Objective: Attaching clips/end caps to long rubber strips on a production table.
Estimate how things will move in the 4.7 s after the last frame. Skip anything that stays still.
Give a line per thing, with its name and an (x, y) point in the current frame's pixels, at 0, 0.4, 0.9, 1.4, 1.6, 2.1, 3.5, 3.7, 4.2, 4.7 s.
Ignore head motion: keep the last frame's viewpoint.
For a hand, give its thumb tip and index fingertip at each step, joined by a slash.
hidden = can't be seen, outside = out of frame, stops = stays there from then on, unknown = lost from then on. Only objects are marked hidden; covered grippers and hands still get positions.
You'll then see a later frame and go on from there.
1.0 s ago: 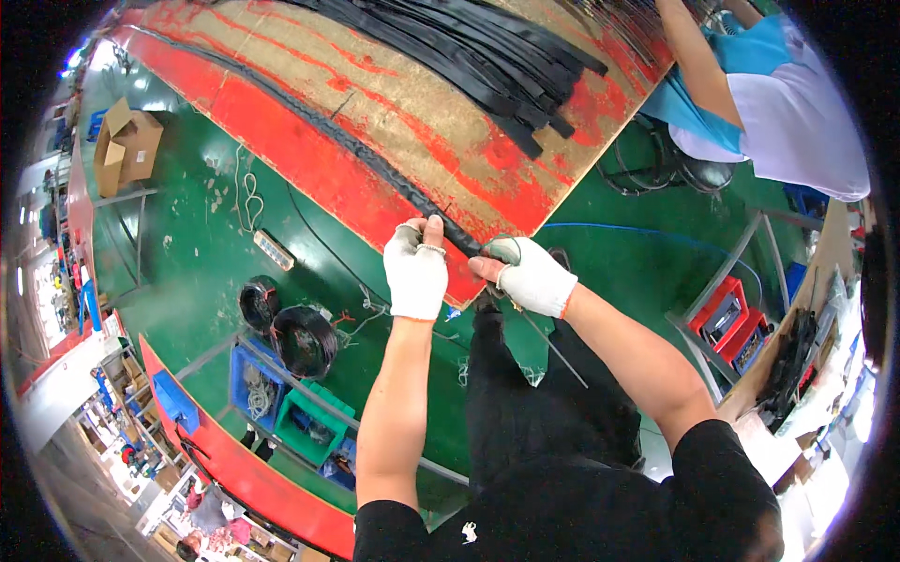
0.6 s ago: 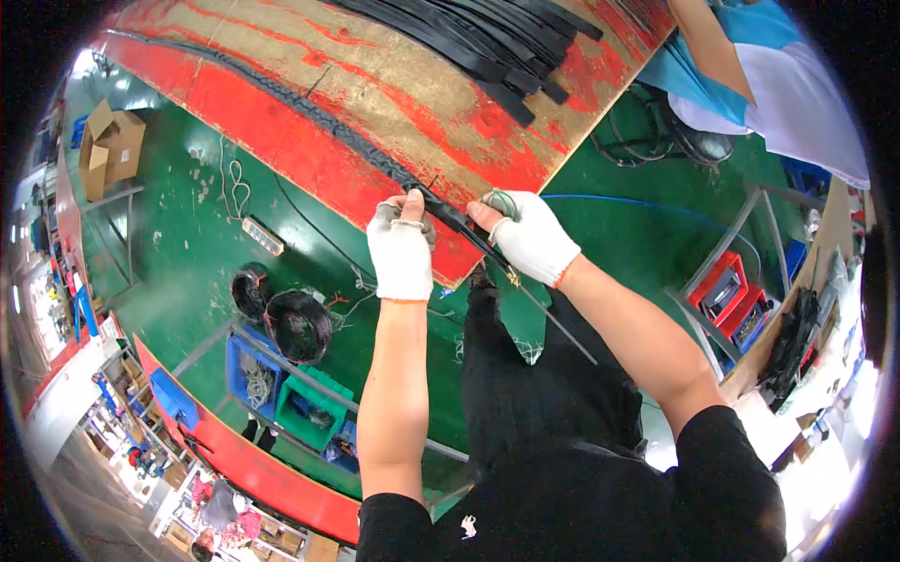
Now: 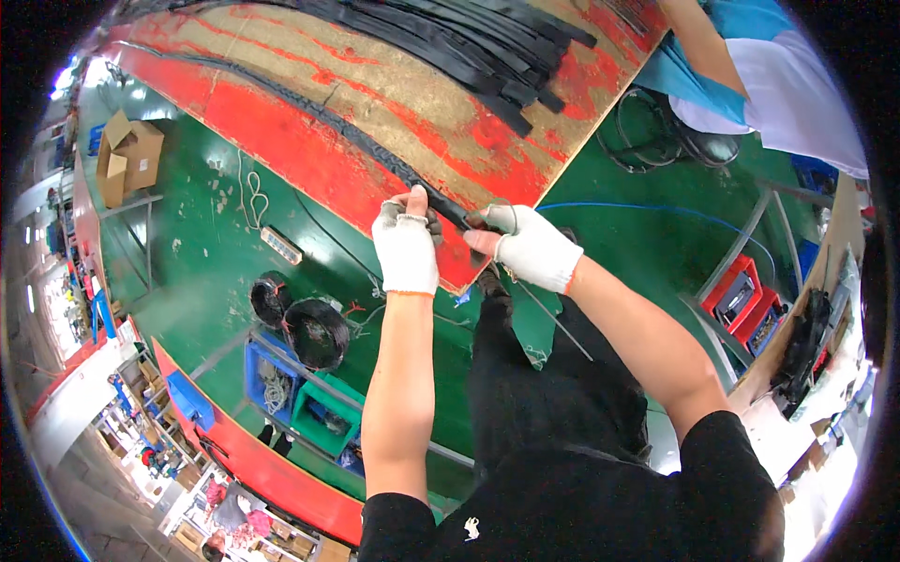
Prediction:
long black rubber strip with metal wire end: (357, 138) (291, 113) (252, 99) (284, 101) (315, 147) (326, 144) (359, 159) (353, 156) (328, 149) (290, 136)
left hand: (414, 185)/(423, 198) (431, 201)/(430, 208) (441, 190)/(451, 203) (449, 190)/(457, 205) (429, 210)/(441, 208) (429, 214)/(435, 214) (432, 204)/(431, 214) (425, 200)/(432, 209) (447, 239)/(432, 221) (432, 244)/(430, 229)
right hand: (471, 235)/(479, 249) (455, 229)/(462, 237) (466, 236)/(468, 242) (475, 234)/(474, 228) (473, 242)/(469, 248) (460, 212)/(461, 214) (480, 236)/(485, 236) (480, 235)/(484, 239) (465, 259)/(474, 257) (450, 254)/(472, 245)

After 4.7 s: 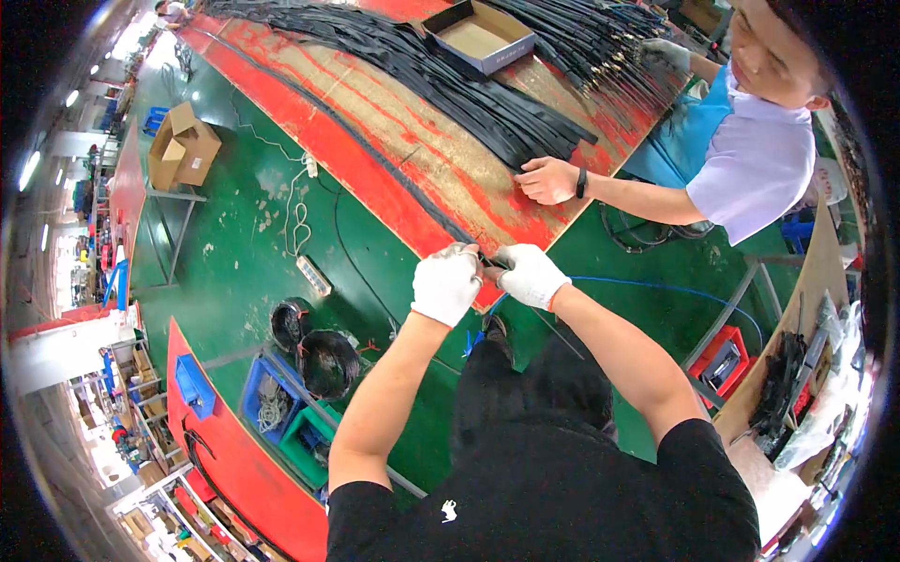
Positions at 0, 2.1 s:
left hand: (473, 264)/(472, 255) (474, 343)/(474, 346)
right hand: (485, 271)/(499, 270) (573, 227)/(571, 220)

